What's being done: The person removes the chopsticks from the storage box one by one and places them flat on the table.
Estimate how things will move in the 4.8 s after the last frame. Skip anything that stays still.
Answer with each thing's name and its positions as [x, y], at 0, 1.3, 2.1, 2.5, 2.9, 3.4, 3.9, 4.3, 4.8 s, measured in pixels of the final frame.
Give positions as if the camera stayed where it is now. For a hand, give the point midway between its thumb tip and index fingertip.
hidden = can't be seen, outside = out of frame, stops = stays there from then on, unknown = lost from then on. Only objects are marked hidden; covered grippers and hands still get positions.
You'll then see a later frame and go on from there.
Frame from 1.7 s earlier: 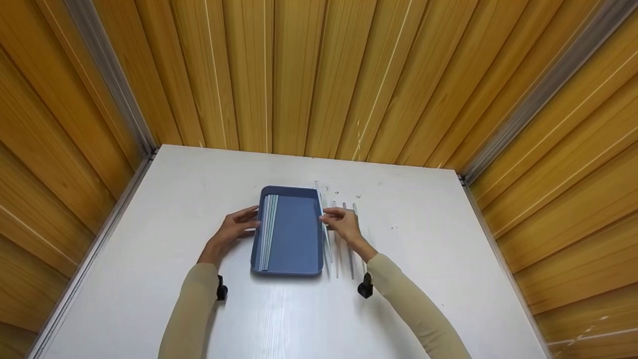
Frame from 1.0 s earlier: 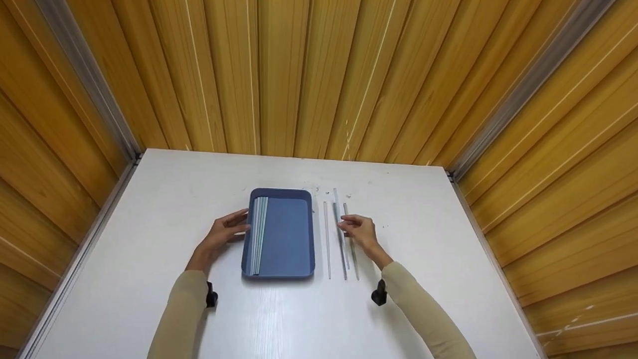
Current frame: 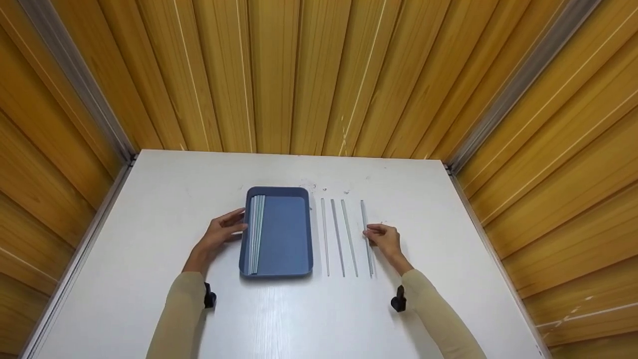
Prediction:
right hand: [371, 232] [368, 233] [363, 233] [363, 233] [363, 228] [328, 204] [295, 204] [282, 214] [267, 227]

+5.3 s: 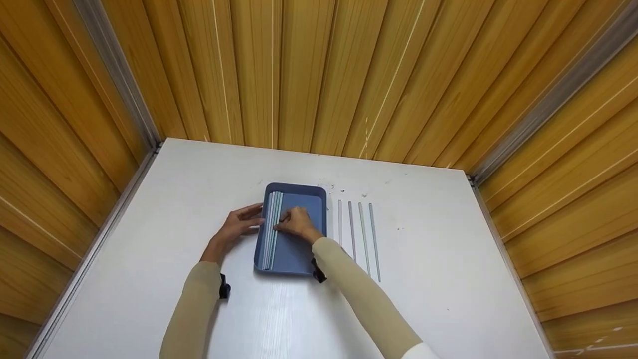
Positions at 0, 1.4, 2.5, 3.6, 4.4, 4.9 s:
pale green chopstick: [276, 230] [285, 231] [287, 230] [288, 228] [296, 227] [308, 222]
right hand: [283, 228] [289, 228] [290, 227] [293, 228] [301, 228] [314, 225]

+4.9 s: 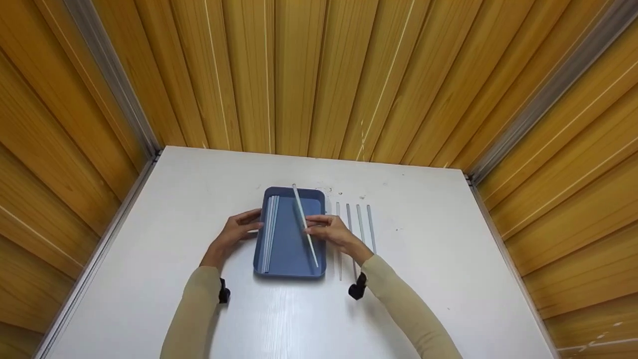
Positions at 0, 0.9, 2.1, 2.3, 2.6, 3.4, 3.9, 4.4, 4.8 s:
pale green chopstick: [306, 225] [367, 229] [386, 243] stops
right hand: [312, 228] [373, 232] [391, 246] [391, 246] [390, 247] [389, 240] [348, 202] [309, 202] [289, 224]

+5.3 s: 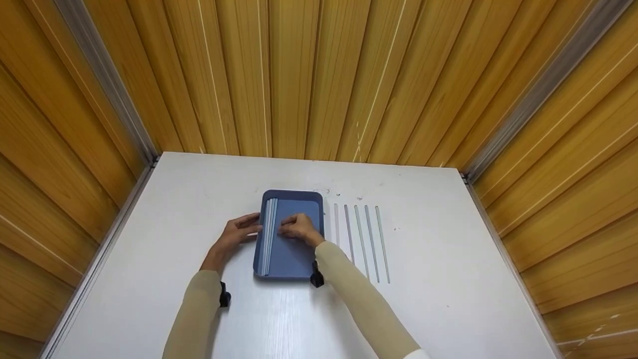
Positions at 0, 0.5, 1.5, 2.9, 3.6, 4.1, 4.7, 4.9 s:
light blue chopstick: [272, 236] [272, 236] [273, 238] [280, 238] [287, 238] [289, 239] [298, 231] [305, 227]
right hand: [285, 231] [281, 233] [279, 239] [283, 239] [291, 241] [293, 242] [303, 236] [312, 233]

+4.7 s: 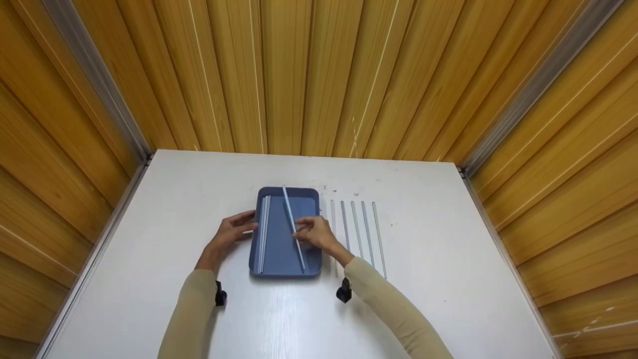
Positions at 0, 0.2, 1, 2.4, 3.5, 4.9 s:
light blue chopstick: [294, 228] [301, 224] [347, 222] [395, 236] [392, 239] [391, 239]
right hand: [299, 233] [308, 229] [354, 228] [401, 239] [397, 243] [391, 229]

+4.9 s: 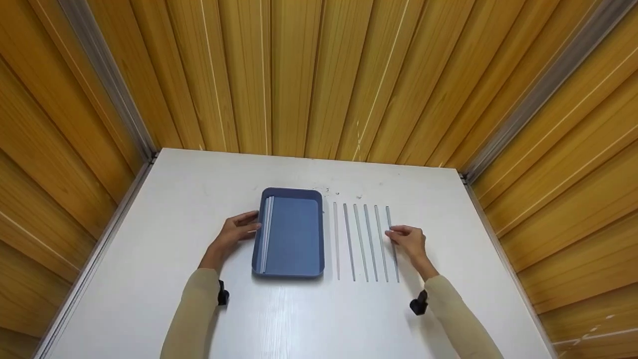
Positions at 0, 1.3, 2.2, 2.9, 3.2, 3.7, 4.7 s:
light blue chopstick: [269, 235] [269, 235] [269, 235] [271, 235] [271, 236] [274, 235] [282, 234]
right hand: [393, 233] [282, 220] [276, 234] [276, 234] [276, 231] [278, 232] [284, 227]

